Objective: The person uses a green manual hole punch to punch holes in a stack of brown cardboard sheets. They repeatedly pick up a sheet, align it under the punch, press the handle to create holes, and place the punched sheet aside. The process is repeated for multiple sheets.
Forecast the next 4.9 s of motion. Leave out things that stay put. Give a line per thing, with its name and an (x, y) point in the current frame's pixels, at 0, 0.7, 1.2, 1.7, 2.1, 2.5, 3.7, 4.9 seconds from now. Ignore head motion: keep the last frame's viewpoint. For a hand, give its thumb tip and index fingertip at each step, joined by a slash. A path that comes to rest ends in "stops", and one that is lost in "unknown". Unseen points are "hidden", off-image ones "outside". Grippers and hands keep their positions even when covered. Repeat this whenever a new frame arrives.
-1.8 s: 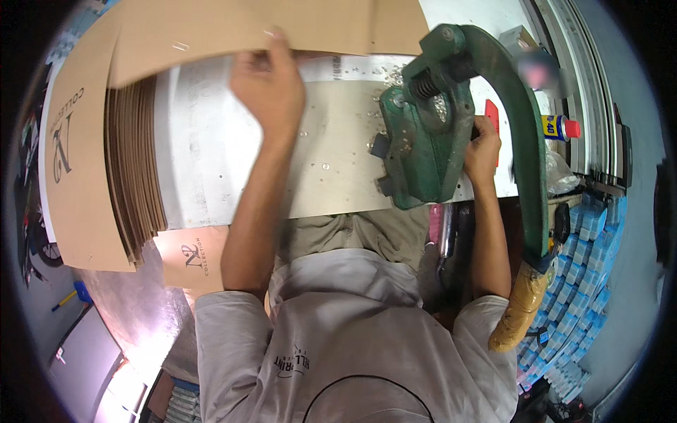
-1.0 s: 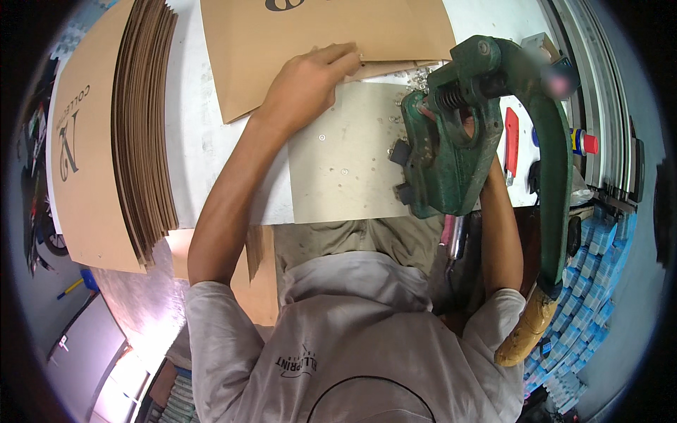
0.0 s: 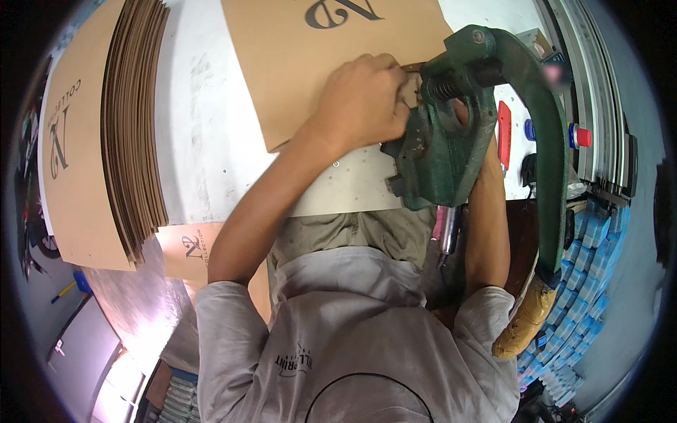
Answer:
brown printed cardboard sheet: (323, 42) (328, 48) (328, 46) (331, 27) (327, 27) (339, 28) (389, 43) (77, 142)
green punch lever with taped handle: (551, 169) (551, 169) (539, 173) (555, 164) (555, 164) (555, 164) (523, 149) (547, 166)
left hand: (392, 91)/(398, 83) (411, 109)/(403, 91) (410, 108)/(407, 89) (314, 87)/(335, 63) (289, 78)/(331, 51) (306, 80)/(332, 57) (412, 109)/(405, 100) (78, 259)/(88, 258)

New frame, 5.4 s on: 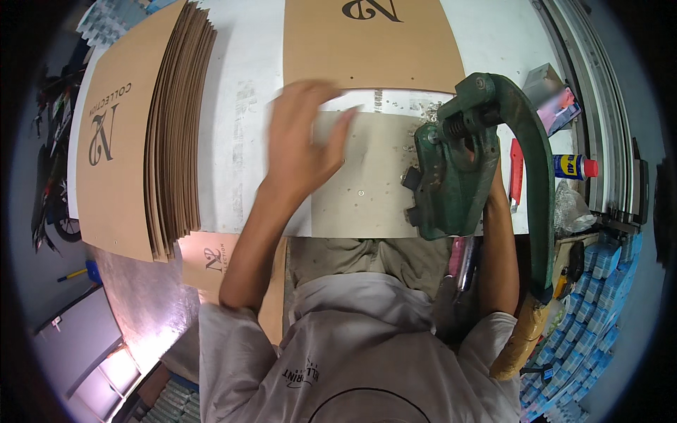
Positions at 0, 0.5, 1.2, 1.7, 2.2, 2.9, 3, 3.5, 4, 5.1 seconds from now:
brown printed cardboard sheet: (370, 37) (370, 43) (366, 81) (370, 85) (374, 69) (377, 63) (388, 63) (422, 77) (416, 78) (343, 62)
green punch lever with taped handle: (540, 201) (540, 201) (540, 201) (537, 194) (546, 194) (546, 194) (546, 194) (546, 194) (526, 177) (559, 199)
left hand: (346, 115)/(335, 92) (381, 85)/(396, 76) (425, 144)/(423, 124) (421, 146)/(423, 129) (386, 135)/(388, 120) (333, 105)/(355, 91) (356, 108)/(381, 95) (434, 147)/(432, 125) (429, 145)/(427, 129) (374, 114)/(353, 97)
right hand: (459, 145)/(458, 132) (462, 127)/(457, 131) (528, 166)/(529, 147) (571, 339)/(589, 246) (475, 178)/(483, 164) (460, 146)/(459, 141) (461, 138)/(459, 137) (476, 159)/(474, 155) (507, 279)/(528, 205) (446, 153)/(450, 134)

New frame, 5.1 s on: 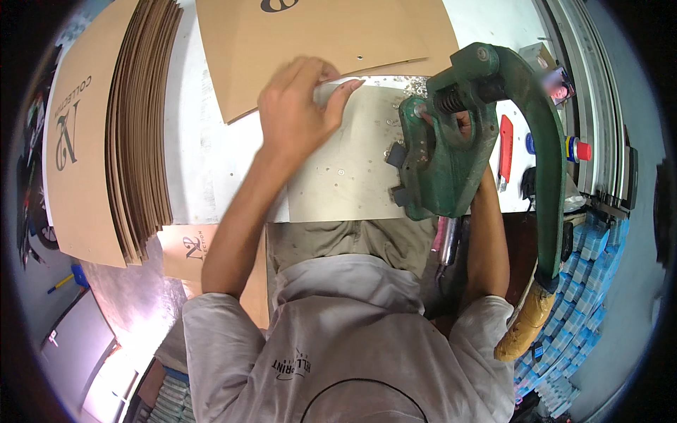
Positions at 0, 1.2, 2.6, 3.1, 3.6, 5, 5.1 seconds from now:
brown printed cardboard sheet: (317, 32) (339, 56) (369, 34) (399, 44) (398, 44) (73, 150) (76, 136)
green punch lever with taped handle: (550, 178) (551, 180) (554, 177) (554, 177) (520, 160) (546, 174) (546, 174)
left hand: (353, 86)/(329, 68) (409, 119)/(406, 98) (360, 78)/(377, 69) (418, 119)/(414, 100) (414, 118)/(409, 106) (86, 264)/(95, 263) (91, 256)/(99, 261)
right hand: (430, 126)/(434, 107) (506, 249)/(524, 200) (440, 104)/(439, 94) (461, 120)/(457, 119) (450, 335)/(471, 264) (469, 135)/(472, 126) (474, 136)/(477, 130)

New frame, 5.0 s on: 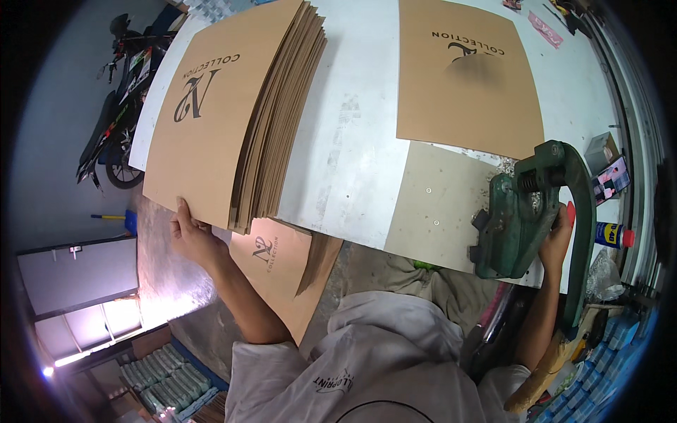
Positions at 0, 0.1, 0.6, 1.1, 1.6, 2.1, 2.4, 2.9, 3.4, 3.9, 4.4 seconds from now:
brown printed cardboard sheet: (212, 106) (221, 95) stops
brown printed cardboard sheet: (468, 79) (468, 79) (468, 79) (471, 98) (474, 95) (472, 100) (466, 117) (465, 123) (460, 124) (465, 122) (466, 112)
left hand: (178, 201)/(186, 206) (184, 199)/(187, 206) (479, 151)/(477, 129) (476, 144)/(477, 122) (467, 133)/(486, 124) (493, 143)/(498, 138) (485, 164)/(500, 159) (503, 192)/(503, 175) (498, 185)/(497, 172) (498, 188)/(497, 174) (482, 157)/(491, 142)
right hand: (541, 216)/(545, 209) (544, 218)/(548, 213) (534, 205)/(530, 200) (509, 198)/(513, 187) (528, 206)/(530, 198) (533, 185)/(530, 183) (529, 191)/(526, 186) (530, 193)/(525, 188) (613, 258)/(620, 234) (616, 300)/(641, 227) (539, 207)/(542, 202)

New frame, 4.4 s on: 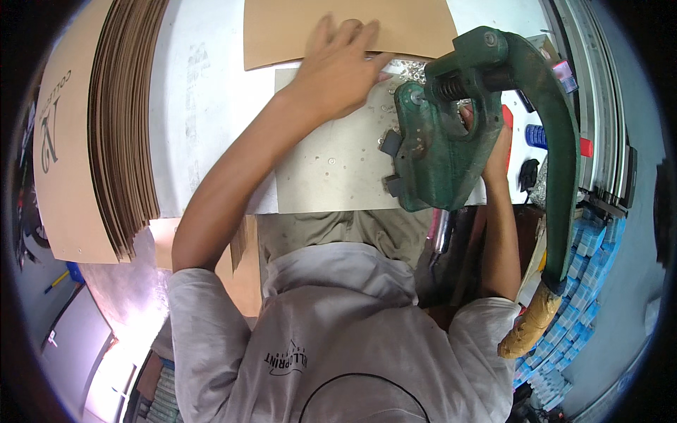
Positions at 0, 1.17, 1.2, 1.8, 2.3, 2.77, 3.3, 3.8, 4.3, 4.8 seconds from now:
brown printed cardboard sheet: (349, 23) (410, 26) (410, 30) (410, 37) (400, 21) outside outside (339, 14) (335, 12) (344, 33)
left hand: (379, 71)/(388, 51) (381, 68)/(397, 57) (387, 72)/(401, 62) (413, 108)/(405, 87) (379, 57)/(387, 47) outside outside (365, 93)/(353, 80) (357, 57)/(365, 50) (409, 102)/(408, 82)
right hand: (466, 116)/(469, 111) (451, 88)/(448, 81) (451, 88)/(447, 81) (580, 160)/(578, 139) (625, 251)/(625, 169) (474, 118)/(474, 116) (367, 34)/(367, 23) (440, 111)/(439, 93) (441, 114)/(440, 94) (457, 98)/(447, 97)

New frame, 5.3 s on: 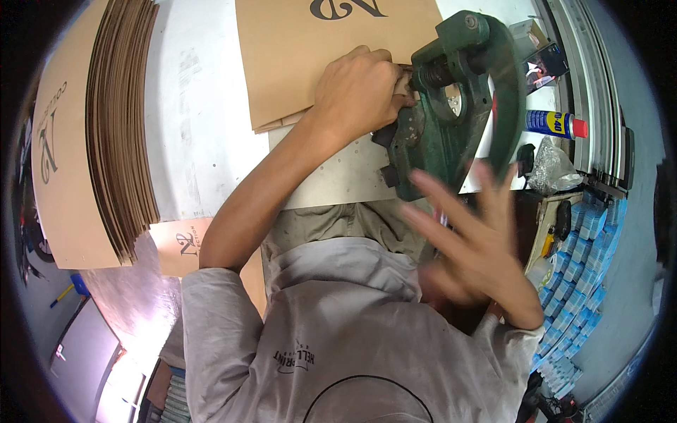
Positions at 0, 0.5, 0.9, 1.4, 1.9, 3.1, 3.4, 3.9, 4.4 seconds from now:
brown printed cardboard sheet: (330, 38) (336, 15) (329, 4) outside (334, 2) (371, 10) (385, 4) hidden (63, 142)
green punch lever with taped handle: (508, 122) (543, 151) (543, 151) (543, 151) (543, 151) (542, 156) (541, 173) stops
left hand: (404, 98)/(395, 78) (380, 78)/(398, 64) (283, 73)/(314, 49) (302, 61)/(333, 39) (321, 59)/(342, 41) (398, 91)/(387, 79) (396, 96)/(389, 87) (69, 100)/(76, 78) (76, 251)/(77, 240)
right hand: (477, 315)/(494, 212) (485, 116)/(483, 107) (438, 95)/(438, 87) (413, 100)/(413, 85) (421, 95)/(422, 75) (520, 366)/(517, 238) (542, 204)/(524, 158) (468, 215)/(466, 202) (434, 212)/(429, 200)

